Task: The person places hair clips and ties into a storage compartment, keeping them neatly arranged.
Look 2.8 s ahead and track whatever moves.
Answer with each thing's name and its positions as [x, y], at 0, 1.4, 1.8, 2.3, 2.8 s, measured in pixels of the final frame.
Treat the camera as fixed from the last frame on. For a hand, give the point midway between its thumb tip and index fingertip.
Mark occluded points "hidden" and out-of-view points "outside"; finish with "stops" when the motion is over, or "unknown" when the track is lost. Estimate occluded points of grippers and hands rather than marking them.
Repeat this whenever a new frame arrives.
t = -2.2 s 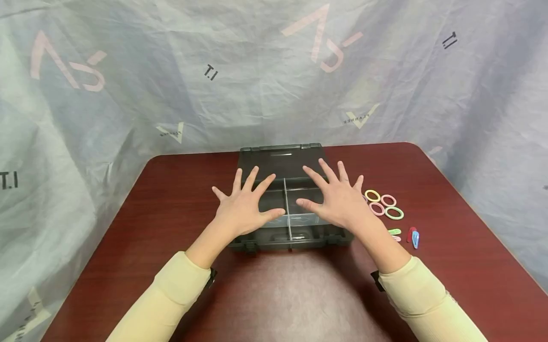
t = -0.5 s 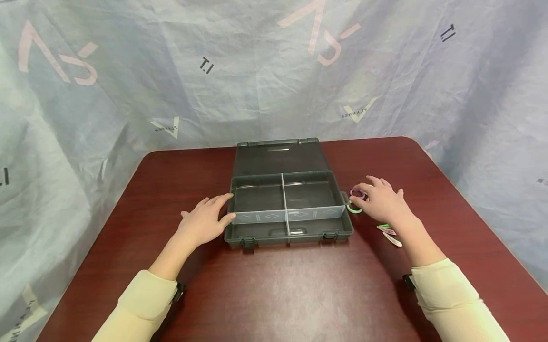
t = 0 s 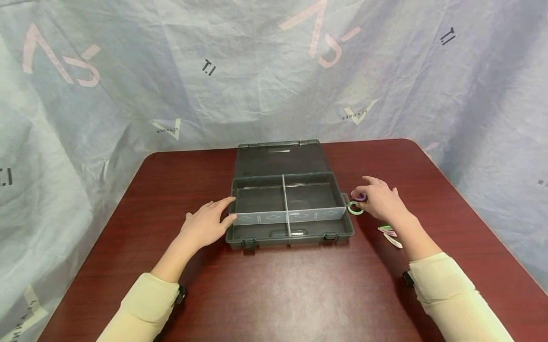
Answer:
mint green hair tie: [355, 208] [359, 211] [360, 208] [360, 198] [348, 187]
right hand: [358, 201] [369, 207] [368, 204] [371, 193] [360, 185]

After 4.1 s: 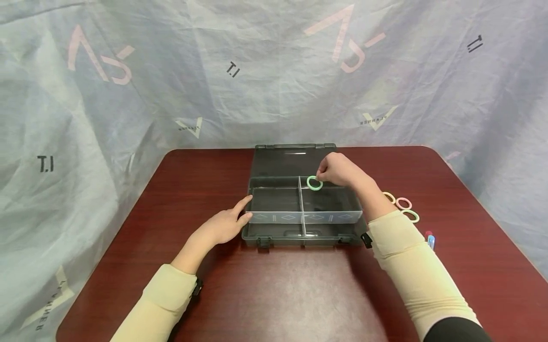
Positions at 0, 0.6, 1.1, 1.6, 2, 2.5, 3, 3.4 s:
mint green hair tie: [315, 183] [296, 183] [291, 186] [291, 188] [291, 192] stops
right hand: [323, 180] [304, 179] [300, 182] [299, 184] [297, 187] [297, 188] [296, 187] [296, 183]

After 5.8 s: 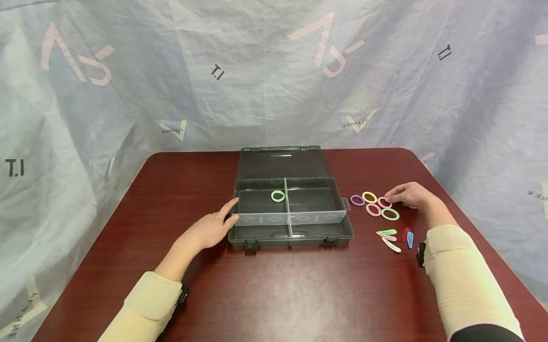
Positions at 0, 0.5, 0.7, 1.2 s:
light pink hair tie: [384, 202] [387, 200] [386, 199] [373, 186]
right hand: [388, 200] [390, 200] [390, 198] [377, 184]

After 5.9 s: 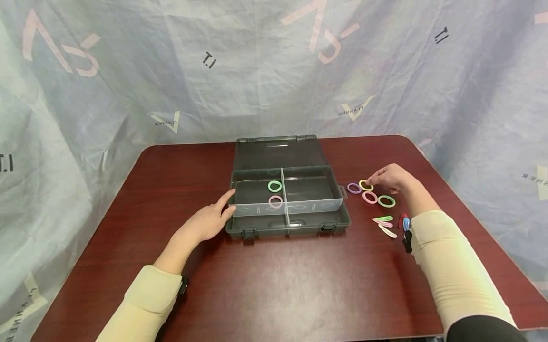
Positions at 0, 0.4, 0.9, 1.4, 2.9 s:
yellow hair tie: [366, 185] [366, 185] [366, 186] [367, 185] [317, 157]
right hand: [371, 184] [372, 181] [371, 185] [371, 183] [321, 155]

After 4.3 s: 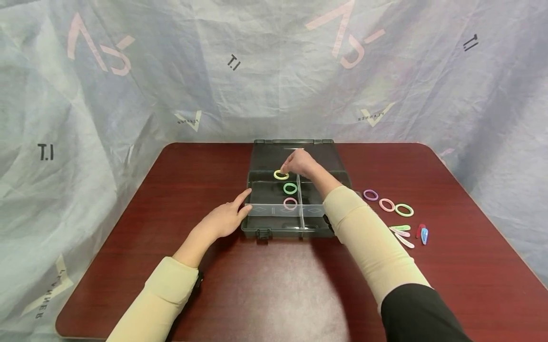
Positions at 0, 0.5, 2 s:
yellow hair tie: [282, 175] [276, 179] [276, 187]

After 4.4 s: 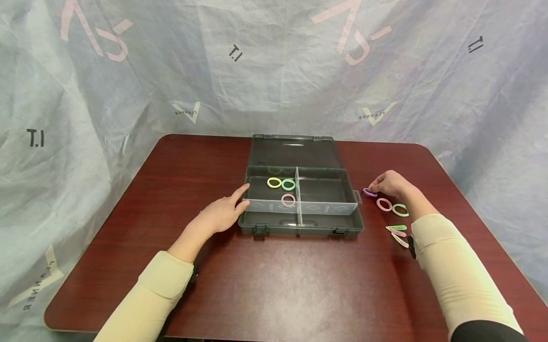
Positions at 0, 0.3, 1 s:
purple hair tie: [370, 192] [369, 189] [349, 167]
right hand: [373, 192] [372, 188] [351, 165]

